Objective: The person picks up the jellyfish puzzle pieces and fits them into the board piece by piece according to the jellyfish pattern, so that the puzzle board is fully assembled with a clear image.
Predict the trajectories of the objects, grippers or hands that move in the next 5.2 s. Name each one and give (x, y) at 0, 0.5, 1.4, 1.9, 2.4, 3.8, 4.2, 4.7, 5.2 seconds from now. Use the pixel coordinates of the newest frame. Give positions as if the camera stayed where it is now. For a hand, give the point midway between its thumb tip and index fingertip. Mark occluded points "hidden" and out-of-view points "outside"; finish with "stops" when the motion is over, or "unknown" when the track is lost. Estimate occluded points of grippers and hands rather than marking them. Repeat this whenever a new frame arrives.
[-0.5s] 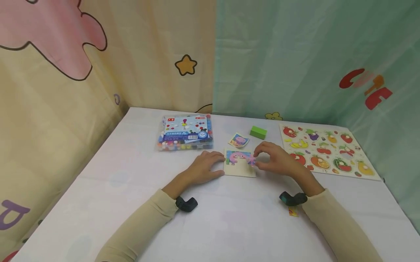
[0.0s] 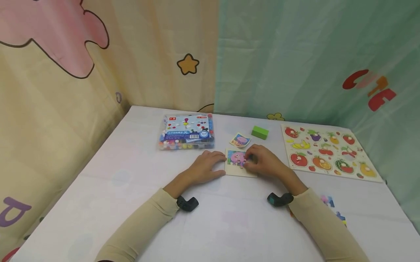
pink and blue jigsaw piece: (327, 201) (327, 201) (327, 201) (327, 201) (327, 201) (327, 199) (327, 198) (324, 193) (269, 174)
right hand: (244, 163) (243, 163) (240, 163) (241, 163) (241, 161) (332, 204) (332, 204) (328, 198) (274, 177)

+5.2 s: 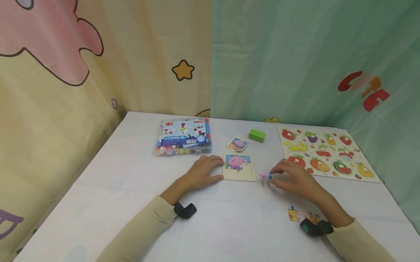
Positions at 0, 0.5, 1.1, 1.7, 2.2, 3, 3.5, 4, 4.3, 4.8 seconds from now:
pink and blue jigsaw piece: (266, 177) (249, 166) stops
right hand: (271, 180) (253, 168) (249, 167) (249, 168) (249, 168) (248, 167) (247, 167) (247, 167) (252, 167) (290, 202)

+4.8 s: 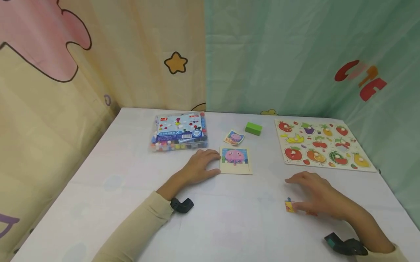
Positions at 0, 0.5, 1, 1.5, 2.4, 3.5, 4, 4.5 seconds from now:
yellow corner jigsaw piece: (289, 206) (290, 206) (290, 205) (277, 192) (227, 164) stops
right hand: (287, 195) (293, 210) (295, 210) (280, 195) (229, 166) (226, 166) (227, 166) (264, 174)

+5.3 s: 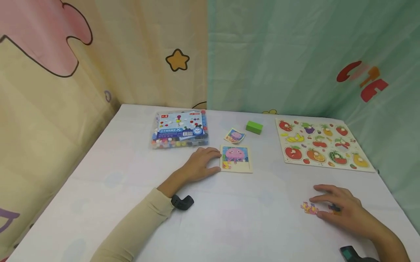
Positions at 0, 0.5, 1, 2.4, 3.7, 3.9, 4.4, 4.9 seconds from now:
orange and pink jigsaw piece: (310, 208) (309, 207) (308, 202) (307, 200) (306, 196) (304, 195) (303, 194) (290, 187)
right hand: (314, 211) (309, 212) (311, 207) (312, 205) (308, 202) (306, 201) (306, 200) (293, 192)

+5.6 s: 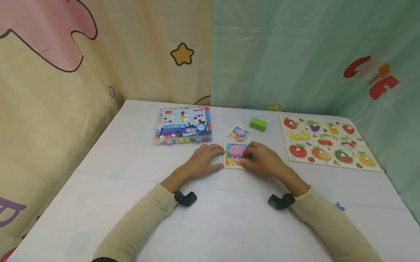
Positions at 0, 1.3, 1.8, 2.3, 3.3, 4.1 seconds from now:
right hand: (242, 162) (240, 164) (240, 164) (262, 172) (336, 213) (340, 209)

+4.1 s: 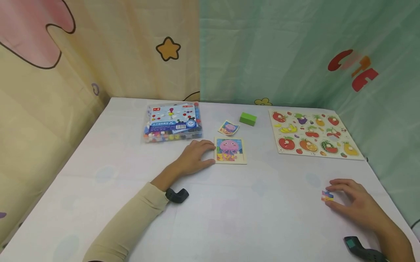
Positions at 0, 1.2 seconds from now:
blue and yellow corner jigsaw piece: (327, 196) (261, 161)
right hand: (327, 198) (261, 163)

